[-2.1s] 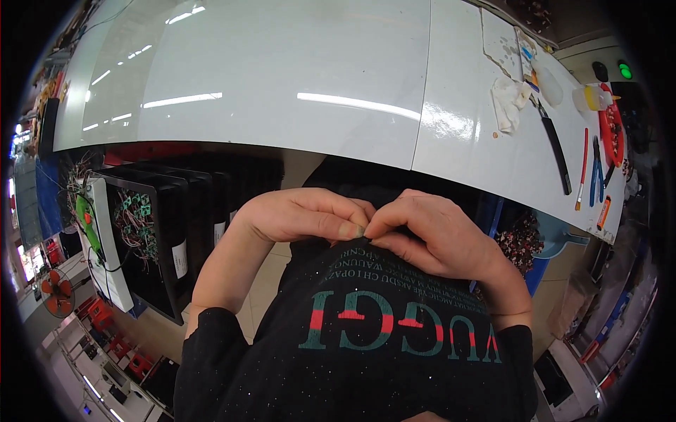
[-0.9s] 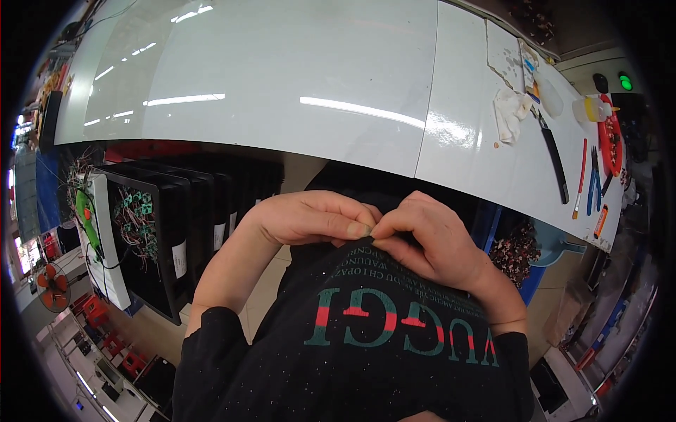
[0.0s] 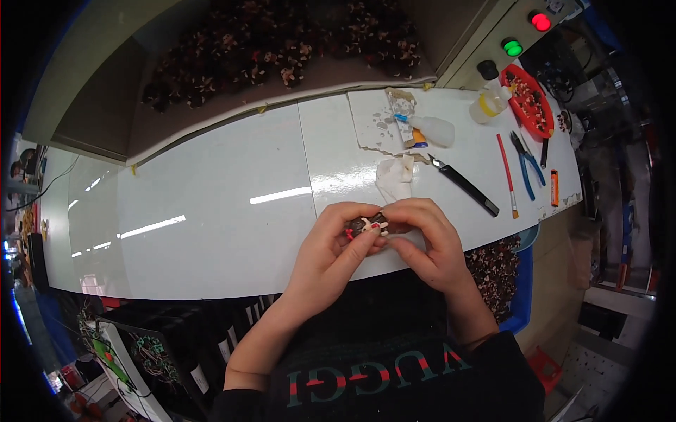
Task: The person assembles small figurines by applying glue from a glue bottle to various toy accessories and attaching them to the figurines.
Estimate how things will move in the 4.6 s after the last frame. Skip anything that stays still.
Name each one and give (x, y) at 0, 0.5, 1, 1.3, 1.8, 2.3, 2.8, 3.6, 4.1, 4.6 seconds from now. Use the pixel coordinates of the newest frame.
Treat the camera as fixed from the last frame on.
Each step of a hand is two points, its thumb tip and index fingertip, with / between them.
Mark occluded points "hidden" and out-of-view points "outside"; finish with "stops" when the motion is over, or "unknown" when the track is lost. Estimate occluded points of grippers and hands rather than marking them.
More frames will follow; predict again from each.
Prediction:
small brown-haired doll figurine: (367, 226) (379, 218) (379, 232) (375, 238) (365, 237) (358, 233) (364, 238) (345, 241) (338, 232) (345, 227)
white glue bottle with blue nozzle: (435, 130) (435, 130) (435, 130) (435, 130) (435, 130) (435, 130) (435, 130) (435, 130) (436, 130) (482, 179)
tiny red bow accessory: (350, 232) (361, 212) (359, 217) (358, 220) (356, 226) (354, 228) (355, 230) (337, 222) (328, 215) (339, 215)
left hand: (374, 237)/(376, 213) (365, 230)/(369, 188) (365, 244)/(371, 202) (362, 249)/(368, 207) (350, 249)/(349, 200) (351, 245)/(354, 208) (344, 241)/(353, 209) (332, 239)/(354, 215) (323, 228)/(340, 202) (330, 223)/(345, 197)
right hand: (391, 242)/(392, 205) (383, 242)/(395, 214) (374, 257)/(390, 227) (369, 262)/(386, 234) (360, 259)/(379, 237) (359, 255)/(370, 244) (362, 255)/(370, 252) (410, 212)/(424, 189) (423, 148)/(429, 126) (469, 194)/(454, 174)

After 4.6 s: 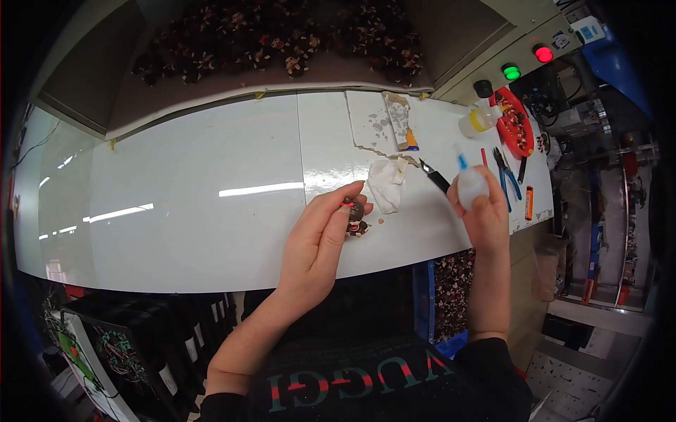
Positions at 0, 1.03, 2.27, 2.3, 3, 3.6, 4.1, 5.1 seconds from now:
small brown-haired doll figurine: (355, 217) hidden (384, 224) (384, 224) (374, 229) (374, 237) (373, 245) (365, 248)
white glue bottle with blue nozzle: (471, 186) (427, 227) (433, 133) stops
tiny red bow accessory: (350, 205) hidden (387, 216) (387, 217) (381, 220) (383, 229) (383, 239) (379, 238)
right hand: (474, 194)/(456, 176) (418, 241)/(424, 224) (415, 223)/(415, 210) (411, 227)/(411, 214) (402, 225)/(403, 218) (399, 235)/(403, 223) (399, 246)/(404, 233) (394, 246)/(391, 236)

